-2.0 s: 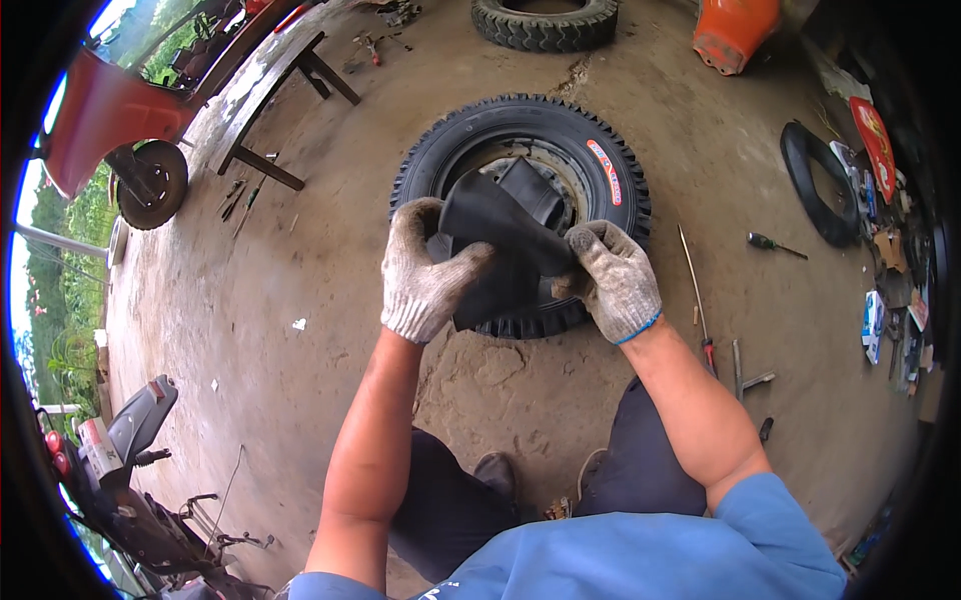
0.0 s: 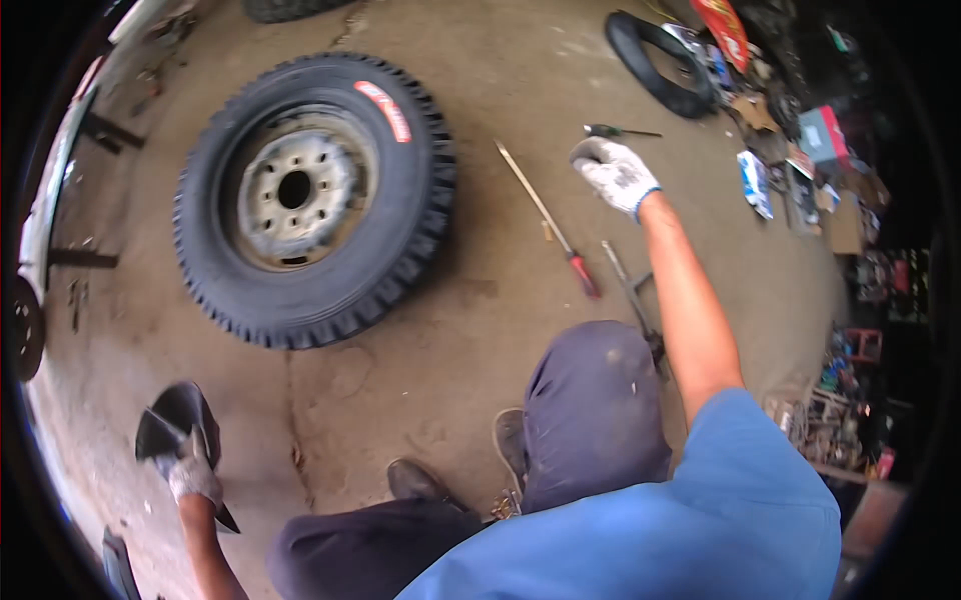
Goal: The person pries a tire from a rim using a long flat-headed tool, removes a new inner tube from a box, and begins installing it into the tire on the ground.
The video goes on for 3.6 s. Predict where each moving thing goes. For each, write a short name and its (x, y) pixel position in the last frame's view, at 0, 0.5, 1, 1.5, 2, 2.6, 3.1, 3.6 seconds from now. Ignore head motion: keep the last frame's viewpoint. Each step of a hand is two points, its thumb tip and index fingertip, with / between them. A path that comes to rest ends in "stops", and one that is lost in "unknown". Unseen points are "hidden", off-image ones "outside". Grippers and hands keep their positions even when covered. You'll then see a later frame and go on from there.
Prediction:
black rubber tire flap: (177, 427) (205, 446) stops
long red-handled screwdriver: (550, 222) (550, 222) (540, 221) (289, 114) (175, 216) (216, 205) (212, 277) (321, 330)
steel wheel rim: (296, 189) (296, 189) (296, 189) (296, 189) (296, 189) (296, 189) (301, 193) (335, 200)
left hand: (202, 481)/(189, 428) (303, 434)/(289, 415) (392, 319)/(362, 237) (399, 331)/(376, 244) (405, 327)/(379, 244) (399, 332)/(390, 288) (347, 371)/(304, 286) (346, 375)/(305, 292)
right hand: (574, 164)/(572, 158) (592, 227)/(593, 214) (589, 262)/(590, 228) outside (167, 129)/(155, 110) (338, 72)/(291, 84) (482, 310)/(519, 261) (465, 477)/(450, 395)

